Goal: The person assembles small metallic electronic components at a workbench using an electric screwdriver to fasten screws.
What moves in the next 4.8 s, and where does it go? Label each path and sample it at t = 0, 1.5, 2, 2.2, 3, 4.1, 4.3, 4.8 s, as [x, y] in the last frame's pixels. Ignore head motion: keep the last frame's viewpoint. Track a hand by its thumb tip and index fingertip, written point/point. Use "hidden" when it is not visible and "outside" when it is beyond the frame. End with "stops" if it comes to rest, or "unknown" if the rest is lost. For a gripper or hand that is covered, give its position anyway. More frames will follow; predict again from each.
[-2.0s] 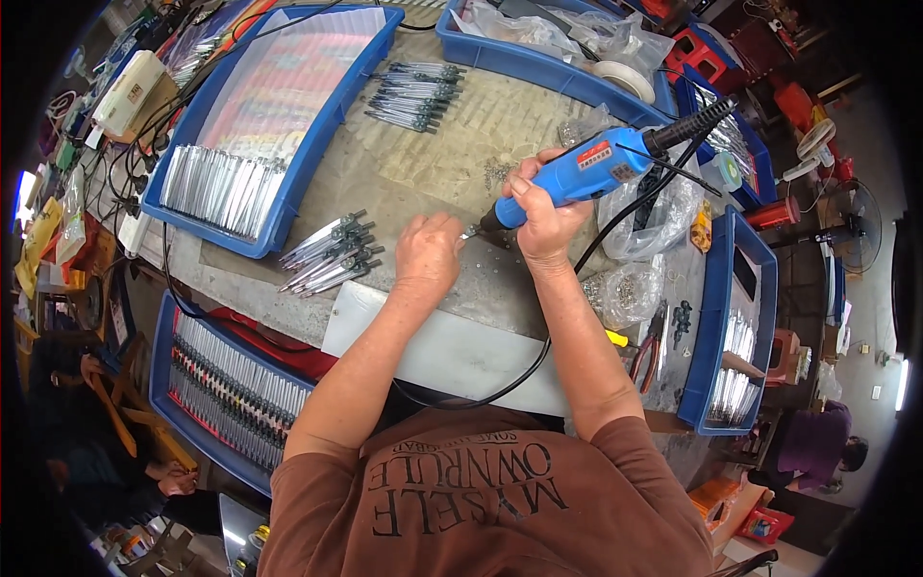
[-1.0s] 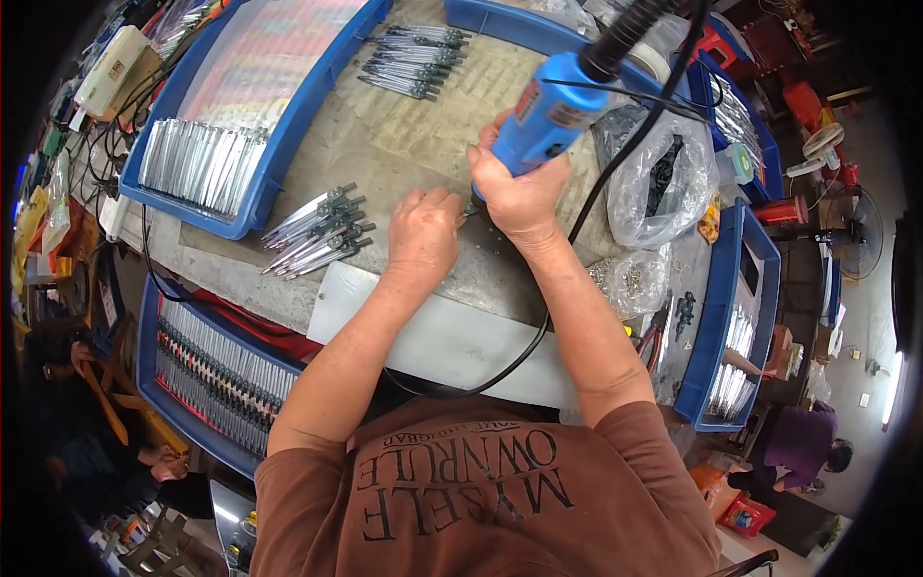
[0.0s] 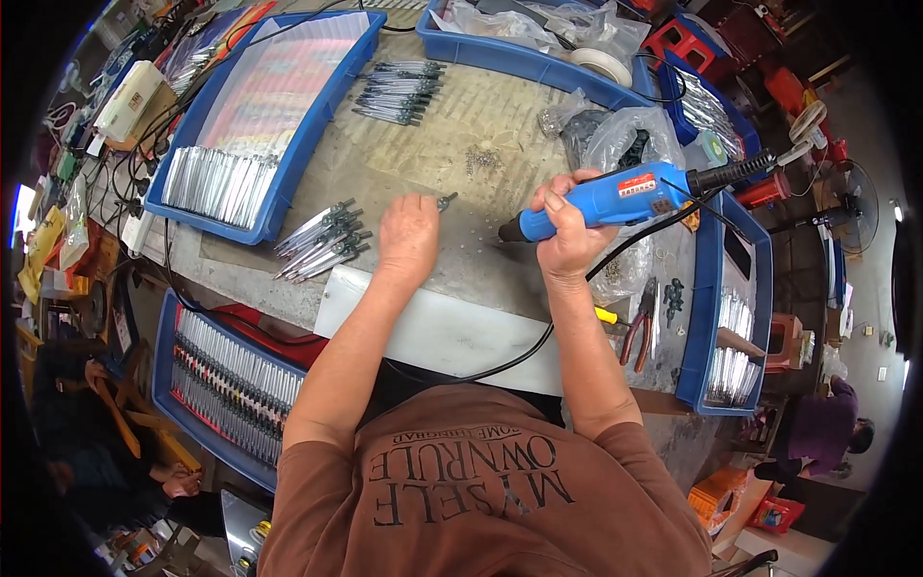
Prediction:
blue electric screwdriver: [613, 198] [600, 201] [605, 202] [605, 202] [555, 168] [557, 169] [548, 163] [483, 132]
silver metal compass with dark head: [440, 203] [458, 244] stops
left hand: [428, 225]/[431, 214] [448, 254]/[446, 247] [444, 251]/[442, 244] [444, 252]/[442, 247] [447, 251]/[445, 248] stops
right hand: [555, 197]/[576, 171] [542, 204]/[563, 178] [548, 203]/[566, 178] [549, 205]/[566, 180] [494, 183]/[516, 155] [495, 183]/[515, 153] [488, 181]/[509, 153] [443, 173]/[457, 152]

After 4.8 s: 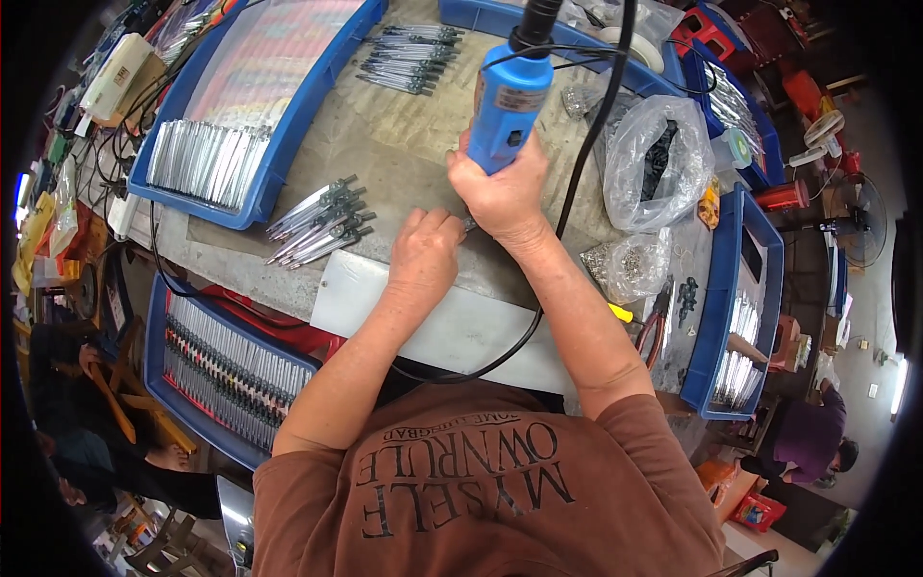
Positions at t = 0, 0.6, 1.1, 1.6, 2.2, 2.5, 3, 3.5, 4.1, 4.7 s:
blue electric screwdriver: [508, 108] [664, 220] [648, 213] [641, 196] [648, 193] [650, 196] [650, 194] [639, 210] stops
silver metal compass with dark head: [467, 225] [473, 221] [442, 252] [251, 375] [210, 380] [213, 375] [214, 377] hidden hidden hidden
left hand: [455, 235]/[458, 235] [455, 238]/[460, 228] [431, 268]/[429, 250] [256, 389]/[248, 377] [213, 385]/[209, 378] [216, 378]/[212, 373] [216, 385]/[216, 375] [258, 331]/[252, 322] [306, 238]/[309, 229] [292, 252]/[292, 237]
right hand: [458, 152]/[476, 129] [613, 207]/[635, 181] [619, 202]/[632, 180] [637, 179]/[641, 167] [651, 177]/[651, 165] [657, 181]/[655, 167] [657, 180]/[656, 167] [641, 196]/[646, 178] stops

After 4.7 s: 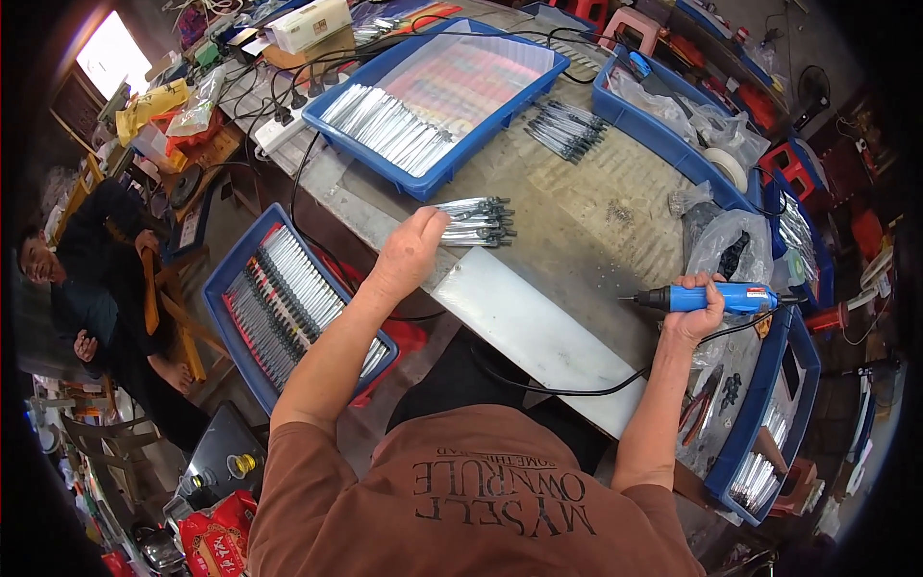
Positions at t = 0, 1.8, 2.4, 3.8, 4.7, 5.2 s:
silver metal compass with dark head: [459, 206] [255, 314] hidden hidden hidden hidden
left hand: [436, 235]/[444, 222] [269, 327]/[272, 315] [429, 242]/[435, 229] [269, 309]/[270, 299] [263, 323]/[267, 313] [265, 324]/[270, 309]
right hand: [710, 283]/[717, 273] [731, 285]/[730, 276] [710, 283]/[716, 273] [726, 282]/[725, 273] stops

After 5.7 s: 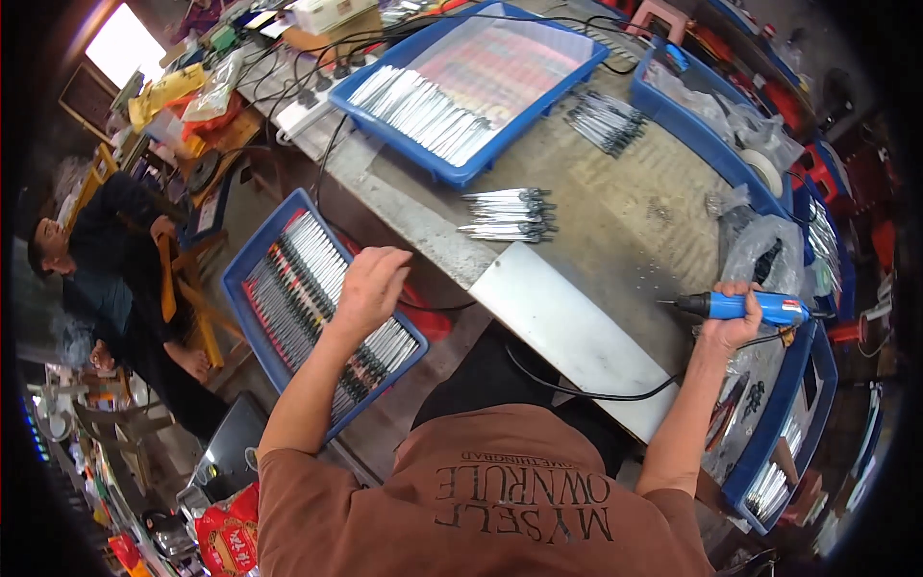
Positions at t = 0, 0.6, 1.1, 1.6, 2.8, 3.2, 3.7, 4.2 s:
silver metal compass with dark head: hidden [518, 197] [458, 220] [282, 280] hidden hidden hidden hidden
silver metal compass with dark head: hidden hidden hidden hidden hidden hidden [517, 202] [437, 232]
left hand: [402, 271]/[404, 255] [500, 225]/[510, 221] [437, 239]/[445, 221] [285, 290]/[283, 281] [288, 307]/[289, 290] [426, 265]/[431, 248] [504, 227]/[503, 218] [429, 244]/[427, 231]

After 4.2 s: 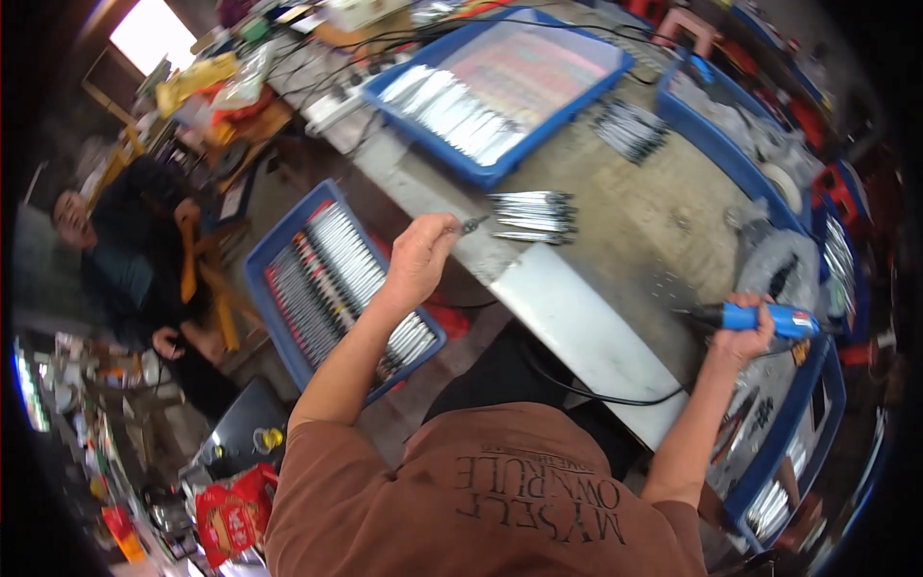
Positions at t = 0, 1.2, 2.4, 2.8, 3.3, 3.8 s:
silver metal compass with dark head: [464, 228] [305, 275] hidden hidden hidden hidden
silver metal compass with dark head: hidden hidden [532, 237] [549, 237] [455, 237] [316, 279]
left hand: [455, 239]/[455, 226] [305, 284]/[306, 278] [479, 250]/[485, 238] [522, 243]/[533, 237] [441, 249]/[444, 235] [326, 287]/[324, 282]
right hand: [763, 307]/[767, 296] [781, 312]/[779, 298] [764, 308]/[767, 296] [761, 304]/[764, 295] [765, 306]/[767, 294] [774, 306]/[773, 295]

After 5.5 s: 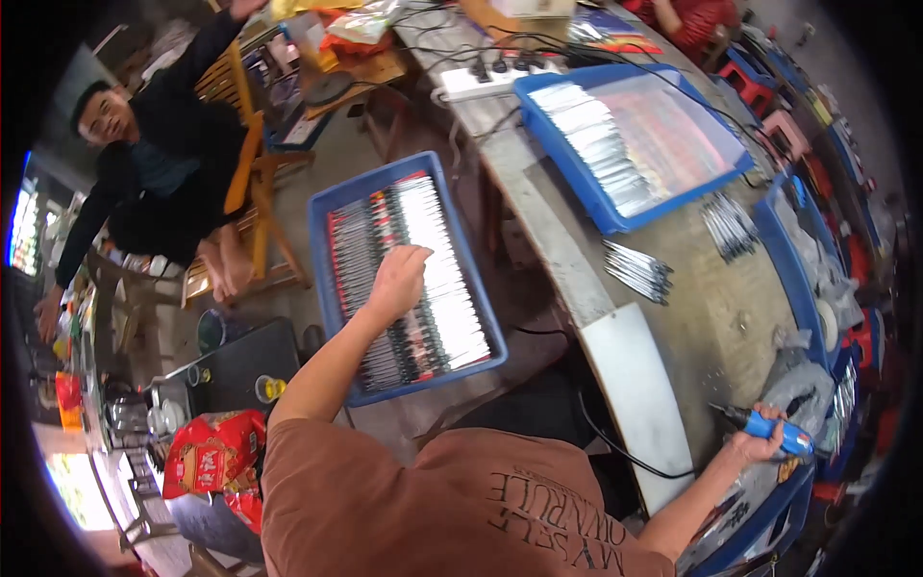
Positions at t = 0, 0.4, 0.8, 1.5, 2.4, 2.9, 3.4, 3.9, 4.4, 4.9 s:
silver metal compass with dark head: hidden [636, 284] [640, 288] [641, 291] [605, 296] [383, 246] [357, 230] [355, 231] hidden hidden
left hand: [419, 266]/[429, 252] [560, 296]/[573, 286] [618, 286]/[622, 285] [627, 290]/[627, 283] [582, 301]/[590, 294] [385, 252]/[388, 245] [356, 238]/[357, 235] [352, 241]/[357, 235] [379, 253]/[387, 239] [586, 292]/[599, 282]

